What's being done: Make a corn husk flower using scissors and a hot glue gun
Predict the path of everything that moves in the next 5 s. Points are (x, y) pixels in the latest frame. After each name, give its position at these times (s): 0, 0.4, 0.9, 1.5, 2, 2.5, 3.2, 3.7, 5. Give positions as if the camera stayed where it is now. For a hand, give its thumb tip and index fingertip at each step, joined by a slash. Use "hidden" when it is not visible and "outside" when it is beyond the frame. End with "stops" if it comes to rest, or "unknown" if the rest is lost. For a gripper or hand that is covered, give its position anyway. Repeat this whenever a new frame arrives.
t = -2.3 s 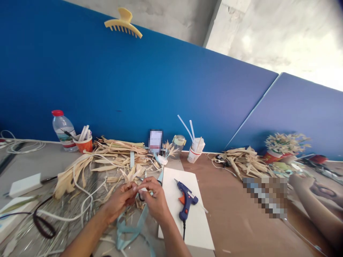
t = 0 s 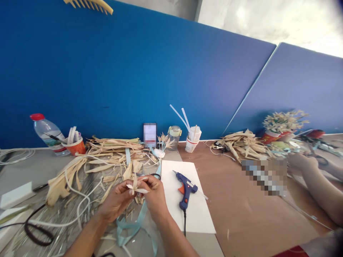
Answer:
blue hot glue gun: (187, 187) (187, 187) (187, 187) (187, 187) (187, 187) (185, 188) (194, 183) (177, 171) (162, 180)
corn husk flower: (136, 188) (135, 185) (135, 184) (127, 179) (122, 175) (120, 174) (120, 178) (121, 177) (124, 179)
left hand: (135, 190)/(135, 190) (135, 187)/(135, 185) (134, 186)/(132, 184) (128, 184)/(125, 181) (123, 180)/(119, 178) (120, 179)/(118, 176) (121, 184)/(118, 181) (122, 184)/(119, 182) (124, 184)/(121, 182)
right hand: (138, 182)/(137, 185) (141, 179)/(141, 181) (151, 171)/(150, 177) (152, 175)/(150, 172) (147, 181)/(143, 176) (176, 183)/(174, 186) (185, 190)/(189, 196) (172, 180)/(170, 183) (147, 195)/(149, 192)

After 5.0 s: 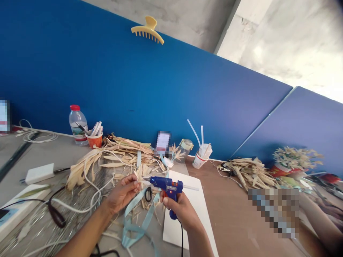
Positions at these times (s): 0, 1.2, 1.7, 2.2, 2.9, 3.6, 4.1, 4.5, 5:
blue hot glue gun: (170, 189) (167, 190) (166, 190) (165, 191) (166, 191) (165, 191) (166, 191) (178, 183) (194, 203)
left hand: (139, 183)/(136, 182) (139, 183)/(136, 182) (139, 183)/(136, 182) (138, 183)/(135, 181) (139, 183)/(136, 180) (138, 183)/(136, 180) (137, 182)/(135, 179) (134, 179)/(131, 177) (135, 181)/(132, 179)
right hand: (162, 199)/(162, 197) (159, 200)/(159, 201) (158, 200)/(157, 200) (157, 200)/(158, 201) (157, 201)/(159, 202) (157, 200)/(160, 203) (157, 201)/(156, 201) (175, 187)/(170, 184) (193, 204)/(191, 207)

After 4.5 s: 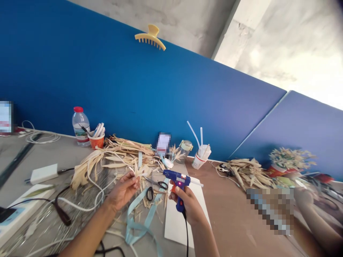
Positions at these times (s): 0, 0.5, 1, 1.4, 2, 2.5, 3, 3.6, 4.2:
blue hot glue gun: (178, 183) (195, 202) (193, 205) stops
corn husk flower: (137, 174) (138, 175) (139, 178) (139, 180) (144, 180) (144, 177) (146, 179) (150, 182) (149, 183)
left hand: (137, 179)/(134, 177) (138, 180)/(135, 179) (138, 183)/(135, 182) (140, 184)/(136, 183) (145, 186)/(144, 182) (144, 183)/(141, 184) (146, 185)/(145, 183) (148, 188)/(148, 185) (149, 188)/(149, 184)
right hand: (177, 186)/(171, 183) (193, 203)/(192, 206) (195, 213)/(193, 208) (147, 185)/(142, 179) (147, 188)/(141, 184) (155, 181)/(151, 178) (155, 178)/(152, 178) (157, 178)/(155, 183) (156, 178)/(155, 183)

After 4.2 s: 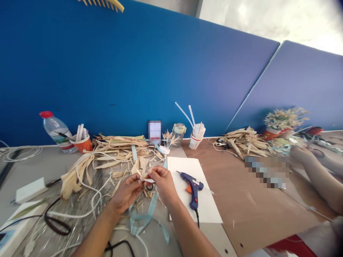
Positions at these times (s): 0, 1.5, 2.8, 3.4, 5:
corn husk flower: (143, 176) (140, 176) (133, 169) (134, 170) (123, 164)
left hand: (144, 181)/(144, 177) (142, 180)/(139, 177) (136, 174)/(133, 178) (136, 176)/(133, 173) (127, 169)/(125, 169)
right hand: (148, 170)/(148, 175) (142, 180)/(141, 183) (158, 167)/(154, 175) (141, 181)/(138, 180) (155, 175)/(149, 172)

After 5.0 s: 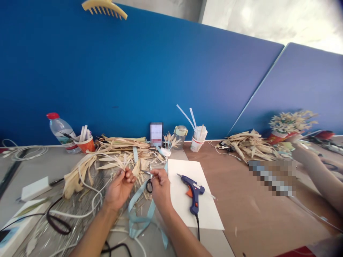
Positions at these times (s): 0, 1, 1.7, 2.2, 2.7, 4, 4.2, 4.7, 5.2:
blue hot glue gun: (194, 188) (194, 188) (194, 188) (194, 188) (194, 188) (194, 188) (191, 190) (196, 188) (194, 179)
corn husk flower: (124, 166) (117, 164) (120, 166) (121, 166) (122, 165) (129, 170) (129, 170) (132, 174) (134, 174)
left hand: (127, 170)/(126, 171) (123, 169)/(123, 169) (126, 169)/(127, 172) (127, 170)/(125, 173) (126, 169)/(124, 172) (134, 174)/(135, 176) (133, 174)/(134, 178) (134, 176)/(136, 175) (134, 176)/(137, 175)
right hand: (155, 178)/(150, 174) (153, 180)/(147, 176) (150, 178)/(147, 183) (160, 172)/(160, 180) (161, 171)/(159, 170) (152, 174)/(150, 172) (174, 186)/(173, 188) (190, 195)/(198, 207) unknown

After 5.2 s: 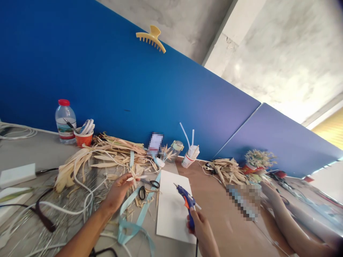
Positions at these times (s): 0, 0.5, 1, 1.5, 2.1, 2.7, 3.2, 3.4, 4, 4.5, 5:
blue hot glue gun: (184, 192) (185, 178) (168, 177) (163, 184) (158, 187) (161, 184) (159, 186) (159, 186) (157, 187) (157, 187) (162, 182)

